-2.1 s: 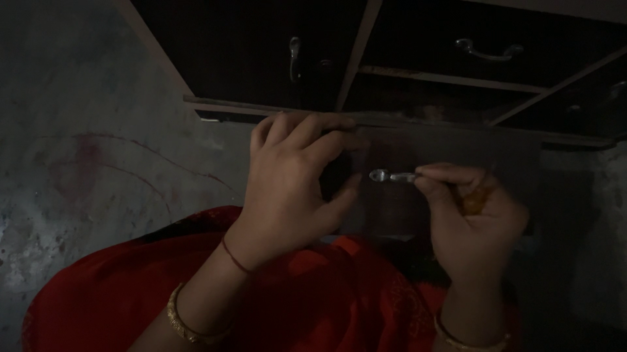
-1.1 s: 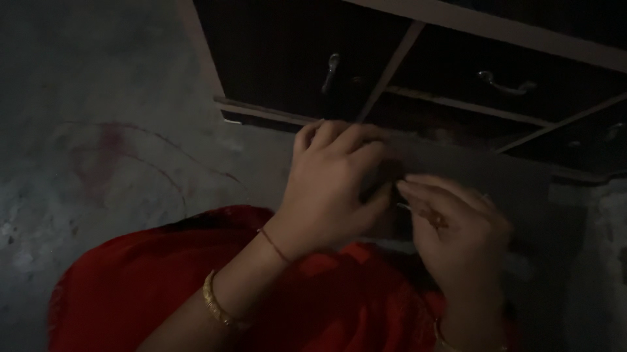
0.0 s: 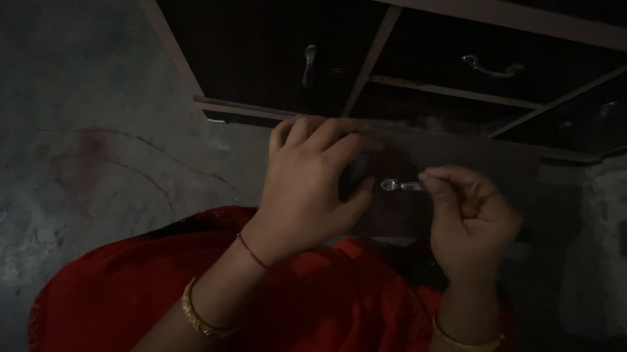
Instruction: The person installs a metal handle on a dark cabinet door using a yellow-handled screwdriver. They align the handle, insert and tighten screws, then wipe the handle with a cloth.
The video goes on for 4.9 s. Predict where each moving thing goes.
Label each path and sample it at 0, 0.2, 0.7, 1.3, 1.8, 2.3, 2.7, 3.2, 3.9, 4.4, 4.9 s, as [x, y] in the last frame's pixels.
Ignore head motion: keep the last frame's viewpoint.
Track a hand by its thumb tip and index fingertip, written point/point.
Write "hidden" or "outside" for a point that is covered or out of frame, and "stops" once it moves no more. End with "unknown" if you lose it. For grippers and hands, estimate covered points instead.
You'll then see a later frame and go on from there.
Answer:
yellow-handled screwdriver: [471, 206] [462, 207] [469, 205] [459, 215] [460, 211] [423, 221] [410, 220] [425, 217] [473, 228] [533, 216] [512, 179]
silver metal handle: [410, 186] [409, 185] [410, 184] [409, 182] [409, 183] [413, 183] [416, 184] [395, 182] [418, 182] stops
left hand: [369, 183]/[374, 147] [371, 187]/[374, 147] [374, 190]/[372, 146] [372, 191]/[377, 178] [374, 190]/[375, 181] [374, 191]/[375, 165] [372, 189]/[373, 165] [375, 191]/[373, 162] [374, 187]/[374, 163] [371, 185]/[366, 157] [370, 184]/[365, 155]
right hand: [427, 177]/[431, 174] [423, 180]/[425, 176] [426, 180]/[430, 185] [420, 175]/[426, 172] [418, 176]/[421, 170] [395, 183]/[397, 172] [398, 188]/[392, 173] [391, 186]/[398, 170] [531, 209]/[468, 163] [575, 223]/[543, 172] [496, 173]/[473, 163]

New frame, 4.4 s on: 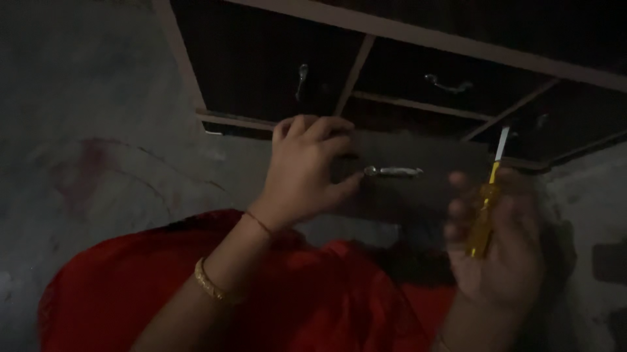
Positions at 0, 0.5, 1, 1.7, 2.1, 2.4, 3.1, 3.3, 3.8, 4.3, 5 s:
yellow-handled screwdriver: [488, 198] [467, 166] [578, 208] [526, 187] [605, 207] [477, 164] [445, 162] [444, 164] [442, 165] [444, 166] [438, 163]
left hand: [358, 177]/[354, 153] [357, 176]/[353, 152] [353, 166]/[360, 143] [335, 149]/[348, 145] [325, 154]/[351, 146] [335, 159]/[345, 142] [335, 159]/[351, 146] [335, 158]/[350, 146] [335, 157]/[349, 147] [335, 160]/[349, 147] [335, 157]/[350, 141]
right hand: [516, 199]/[494, 165] [455, 162]/[438, 155] [560, 176]/[558, 167] [519, 172]/[511, 168] [589, 183]/[576, 175] [462, 159]/[447, 152] [421, 163]/[414, 158] [418, 165]/[413, 157] [416, 167]/[412, 158] [419, 168]/[414, 159] [410, 166]/[402, 153]

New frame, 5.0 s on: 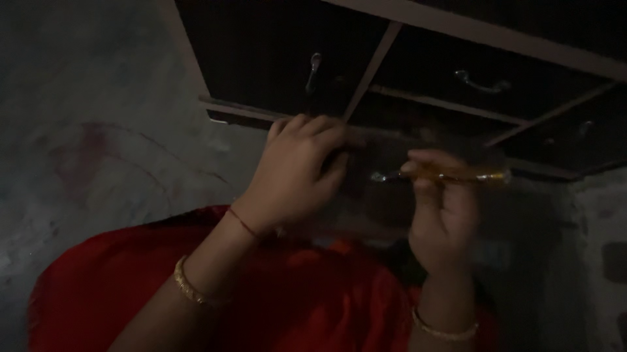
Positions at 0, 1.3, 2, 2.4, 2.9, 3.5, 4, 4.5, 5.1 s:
yellow-handled screwdriver: [453, 175] [447, 160] [447, 152] [432, 145] [437, 147] [448, 154] [436, 153] [433, 153] [428, 149]
dark wooden drawer: [396, 187] [389, 204] stops
left hand: [338, 160]/[357, 143] [378, 191]/[388, 166] [398, 177]/[396, 169] [383, 167]/[391, 162] [378, 171]/[388, 162] [398, 178]/[392, 170] [392, 176]/[389, 169] stops
right hand: [421, 176]/[413, 160] [411, 167]/[406, 157] [415, 173]/[409, 154] [405, 171]/[398, 161] [399, 168]/[404, 165] [407, 168]/[400, 154] [395, 169]/[399, 166] [401, 171]/[395, 166] [398, 172]/[398, 171]

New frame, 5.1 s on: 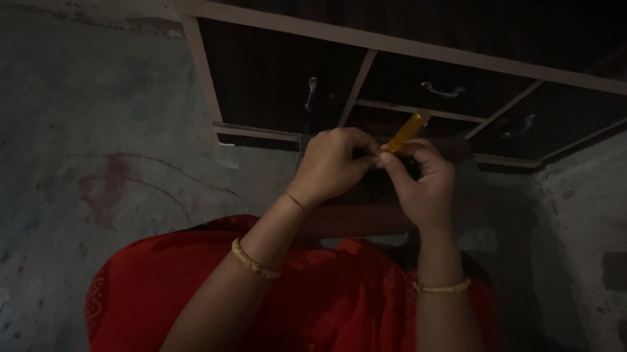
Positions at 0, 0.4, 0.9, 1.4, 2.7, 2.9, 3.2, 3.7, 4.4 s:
right hand: [384, 154]/[384, 155] [383, 155]/[386, 156] [382, 157]/[379, 153] [380, 153]/[383, 153] [379, 154]/[374, 151] [374, 152]/[375, 150] [374, 149]/[378, 149] [394, 147]/[394, 114] [409, 134]/[403, 124]

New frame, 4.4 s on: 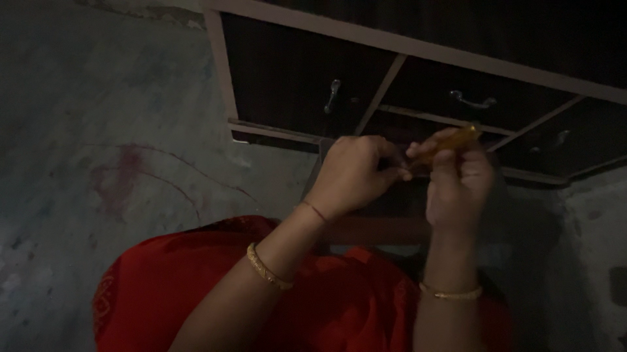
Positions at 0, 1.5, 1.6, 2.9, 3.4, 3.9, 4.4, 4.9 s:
left hand: [405, 176]/[398, 164] [408, 174]/[398, 165] [409, 174]/[400, 163] [394, 134]/[398, 133] [408, 166]/[406, 161] [412, 169]/[406, 165] [409, 172]/[404, 167] [384, 138]/[397, 133]
right hand: [441, 149]/[434, 138] [430, 158]/[417, 144] [425, 159]/[418, 148] [423, 152]/[426, 142] [414, 156]/[419, 153] [424, 157]/[424, 157] [418, 160]/[413, 148] [437, 151]/[414, 144]

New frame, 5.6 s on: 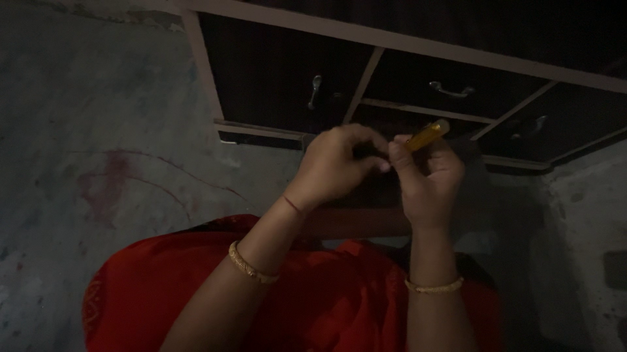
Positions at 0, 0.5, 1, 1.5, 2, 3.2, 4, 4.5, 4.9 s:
yellow-handled screwdriver: [422, 139] [409, 137] [407, 138] [412, 149] [447, 134] [423, 137] [416, 136] [404, 140] [409, 140]
left hand: [387, 164]/[383, 154] [392, 163]/[383, 159] [390, 163]/[386, 158] [391, 163]/[386, 159] [359, 122]/[374, 109] [353, 114]/[364, 100] [366, 127]/[375, 119] [384, 159]/[387, 152] [392, 161]/[386, 154]
right hand: [396, 147]/[396, 146] [403, 148]/[393, 135] [392, 152]/[395, 141] [389, 158]/[389, 151] [425, 141]/[418, 126] [405, 148]/[402, 137] [399, 149]/[394, 141] [387, 153]/[392, 147] [400, 152]/[386, 145]

